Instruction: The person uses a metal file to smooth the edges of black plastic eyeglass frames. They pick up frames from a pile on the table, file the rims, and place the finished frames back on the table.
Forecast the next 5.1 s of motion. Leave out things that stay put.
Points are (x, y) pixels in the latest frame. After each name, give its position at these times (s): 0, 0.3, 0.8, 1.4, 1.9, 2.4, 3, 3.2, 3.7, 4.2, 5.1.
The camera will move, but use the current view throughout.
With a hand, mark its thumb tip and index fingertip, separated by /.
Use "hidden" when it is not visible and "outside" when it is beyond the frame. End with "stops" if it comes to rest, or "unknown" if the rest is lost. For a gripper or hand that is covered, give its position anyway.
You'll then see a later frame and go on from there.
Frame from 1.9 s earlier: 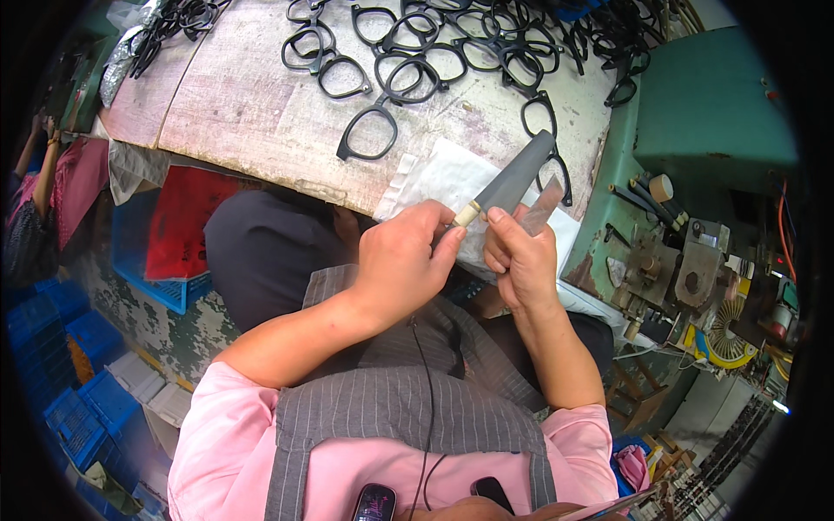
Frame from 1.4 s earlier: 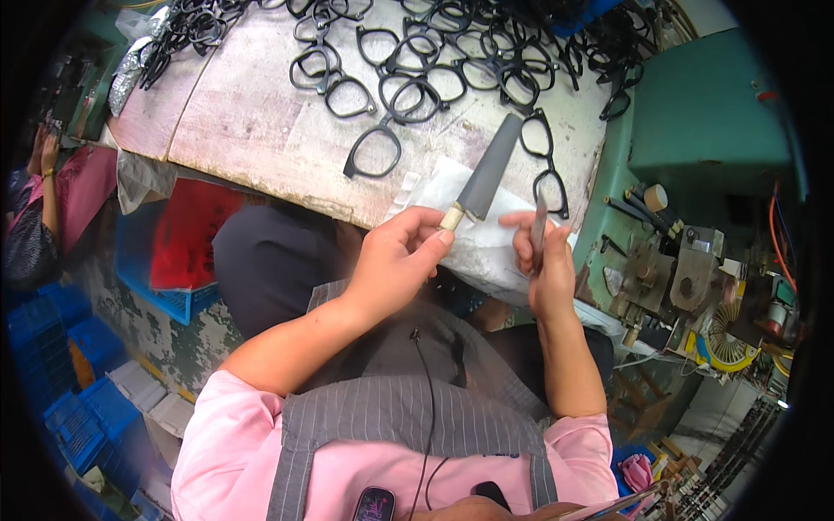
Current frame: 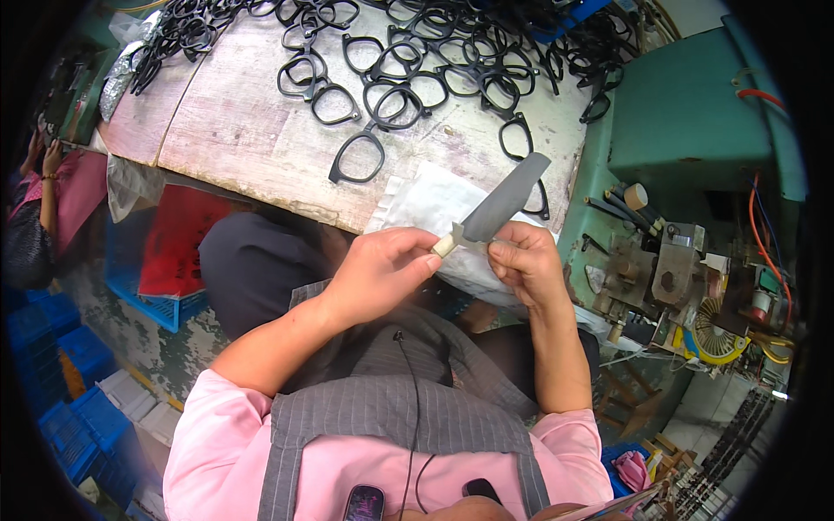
gray file with taped handle: (478, 224) (478, 228) (444, 218) (447, 203) (463, 211) (432, 194) (445, 206) (449, 209) (455, 219) (443, 232) (443, 239)
flat metal cutting blade: (485, 241) (516, 211) (562, 164) (506, 213) (470, 239) (490, 235) (476, 247) (476, 245) (479, 246) (463, 259) (455, 275)
left hand: (436, 261)/(439, 250) (436, 262)/(436, 246) (410, 257)/(405, 242) (416, 250)/(422, 242) (432, 269)/(426, 241) (412, 240)/(422, 229) (417, 252)/(417, 228) (415, 254)/(416, 230) (418, 261)/(421, 241) (412, 271)/(418, 270) (412, 273)/(409, 267)
right hand: (487, 246)/(483, 244) (509, 220)/(506, 222) (566, 174)/(558, 179) (473, 231)/(481, 222) (442, 248)/(451, 241) (472, 251)/(484, 241) (476, 253)/(484, 248) (477, 251)/(484, 247) (481, 250)/(485, 248) (466, 265)/(472, 263) (458, 278)/(456, 296)

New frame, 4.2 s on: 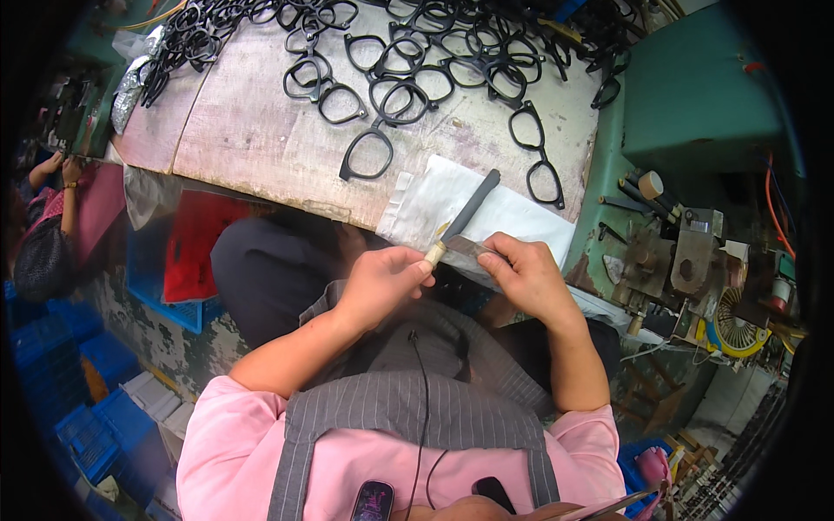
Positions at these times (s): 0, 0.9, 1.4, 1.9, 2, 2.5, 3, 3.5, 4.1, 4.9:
flat metal cutting blade: (478, 251) (471, 268) (467, 267) (475, 265) (474, 266) (469, 268) (471, 248) (463, 246) (463, 246) (444, 247)
left hand: (428, 265)/(434, 265) (427, 268)/(424, 262) (425, 267)/(422, 259) (429, 272)/(421, 271) (430, 271)/(421, 272) (430, 267)/(423, 262) (431, 264)/(434, 263) (434, 268)/(433, 258) (434, 272)/(431, 262) (431, 260)/(420, 254)
right hand: (481, 258)/(488, 256) (474, 272)/(473, 289) (471, 271)/(470, 291) (474, 273)/(481, 284) (471, 274)/(474, 288) (466, 273)/(467, 287) (472, 251)/(471, 266) (463, 252)/(468, 263) (456, 249)/(456, 275) (447, 254)/(440, 296)

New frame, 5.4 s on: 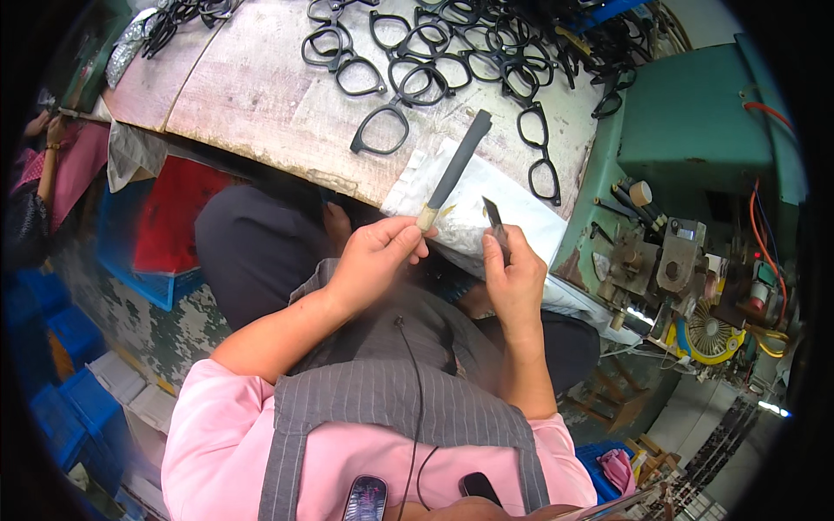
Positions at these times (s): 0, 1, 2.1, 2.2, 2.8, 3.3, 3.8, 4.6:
gray file with taped handle: (440, 194) (453, 200) (446, 201) (451, 204) (468, 220) (448, 203) (448, 210) (449, 220)
flat metal cutting blade: (498, 228) (471, 238) (483, 233) (474, 236) (462, 240) (502, 232) (453, 248) (445, 251)
left hand: (417, 233)/(433, 233) (425, 243)/(429, 233) (422, 241)/(426, 226) (419, 239)/(428, 227) (430, 253)/(441, 247) (423, 239)/(421, 226) (426, 244)/(420, 230) (424, 250)/(418, 250)
right hand: (490, 237)/(496, 232) (457, 245)/(467, 246) (468, 242)/(473, 252) (467, 243)/(475, 256) (458, 246)/(466, 260) (493, 241)/(481, 267) (460, 256)/(469, 250) (460, 263)/(462, 263)

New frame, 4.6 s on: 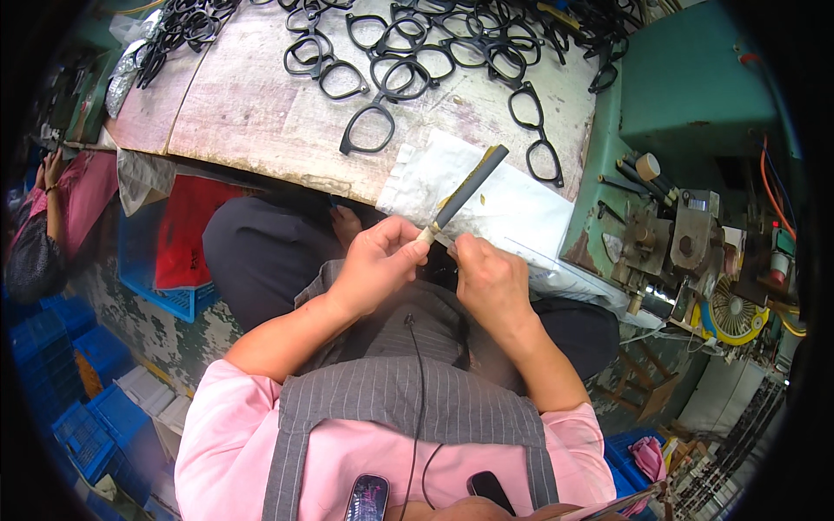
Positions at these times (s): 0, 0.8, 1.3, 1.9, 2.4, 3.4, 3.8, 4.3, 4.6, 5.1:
gray file with taped handle: (448, 212) (455, 224) (454, 221) (466, 207) (469, 217) (437, 199) (431, 197) (457, 206) (470, 226) (488, 223)
flat metal cutting blade: (448, 244) (447, 248) (449, 247) (461, 230) (460, 238) (493, 223) (611, 223) (615, 252) stops
left hand: (425, 245)/(420, 245) (426, 255)/(422, 246) (427, 247)/(427, 242) (429, 242)/(440, 250) (434, 250)/(441, 256) (415, 234)/(424, 234) (413, 239)/(421, 232) (429, 253)/(441, 244) (448, 271)/(462, 271) (383, 136)/(358, 96)
right hand: (465, 255)/(466, 254) (460, 260)/(461, 261) (456, 256)/(460, 255) (456, 240)/(459, 252) (455, 248)/(462, 264) (483, 241)/(494, 224) (588, 245)/(611, 219) (508, 265)/(522, 245) (449, 270)/(443, 251) (487, 252)/(469, 255)

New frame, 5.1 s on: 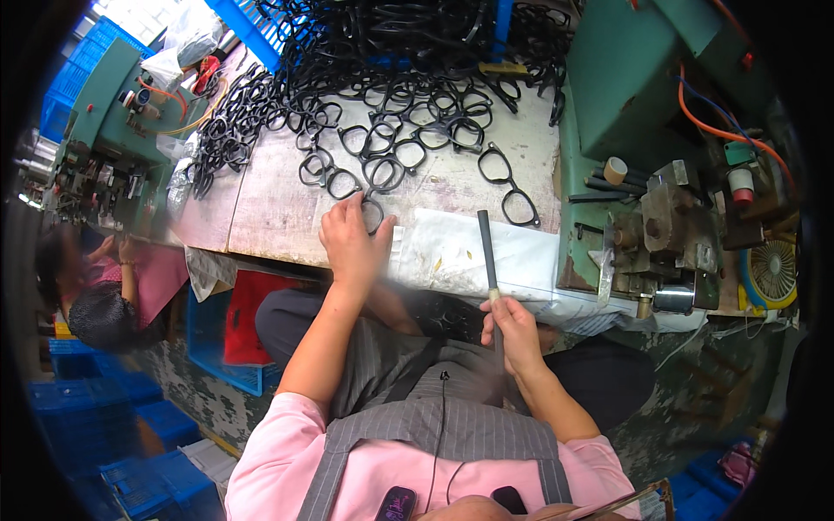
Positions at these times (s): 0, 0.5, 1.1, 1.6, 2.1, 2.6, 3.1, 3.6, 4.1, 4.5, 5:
gray file with taped handle: (491, 274) (525, 286) (480, 328) (474, 321) (468, 318) (468, 311) (471, 322) (462, 301) (541, 266) (484, 287) (493, 319)
black plastic eyeglass frame: (370, 194) (465, 297) (467, 308) (471, 307) (471, 307) (472, 305) (472, 305) (472, 301) (492, 281) (471, 284) (481, 295)
left hand: (389, 222)/(362, 194) (460, 324)/(461, 310) (461, 319)/(458, 316) (460, 321)/(455, 315) (462, 320)/(455, 316) (464, 321)/(458, 314) (463, 321)/(456, 314) (463, 317)/(456, 312) (458, 314)/(458, 307) (475, 325)/(479, 313) (474, 319)/(468, 319)
right hand: (494, 299)/(482, 306) (523, 316)/(514, 309) (502, 354)/(508, 340) (490, 342)/(504, 341) (485, 342)/(499, 339) (483, 341)/(497, 341) (485, 344)/(499, 345) (480, 332)/(495, 329) (526, 294)/(530, 293) (486, 317)/(469, 322) (508, 342)/(517, 339)

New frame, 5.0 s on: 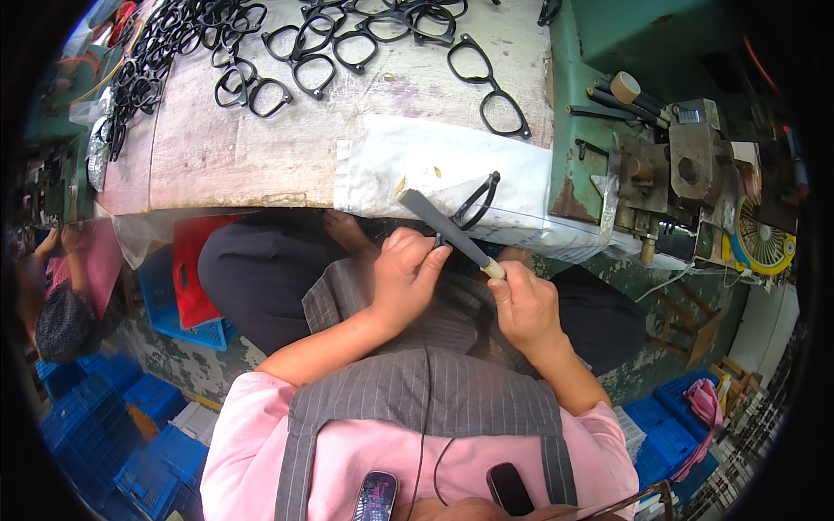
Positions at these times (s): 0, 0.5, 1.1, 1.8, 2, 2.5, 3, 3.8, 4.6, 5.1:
gray file with taped handle: (470, 250) (447, 228) (443, 239) (429, 224) (440, 238) (428, 221) (426, 223) (433, 244) (427, 221) (438, 237)
black plastic eyeglass frame: (456, 223) (458, 224) (439, 217) (438, 221) (440, 221) (441, 223) (438, 222) (431, 221) (440, 224) (426, 216)
left hand: (447, 250)/(440, 249) (446, 253)/(442, 253) (432, 247)/(434, 247) (427, 247)/(430, 249) (432, 249)/(433, 251) (431, 248)/(431, 248) (429, 248)/(430, 249) (421, 243)/(425, 246) (429, 248)/(426, 250) (417, 242)/(425, 243)
right hand: (490, 279)/(501, 274) (467, 261)/(484, 265) (466, 270)/(486, 272) (457, 257)/(475, 258) (461, 262)/(479, 265) (453, 254)/(472, 255) (455, 252)/(473, 253) (460, 269)/(479, 269) (447, 251)/(466, 255) (460, 266)/(475, 268)

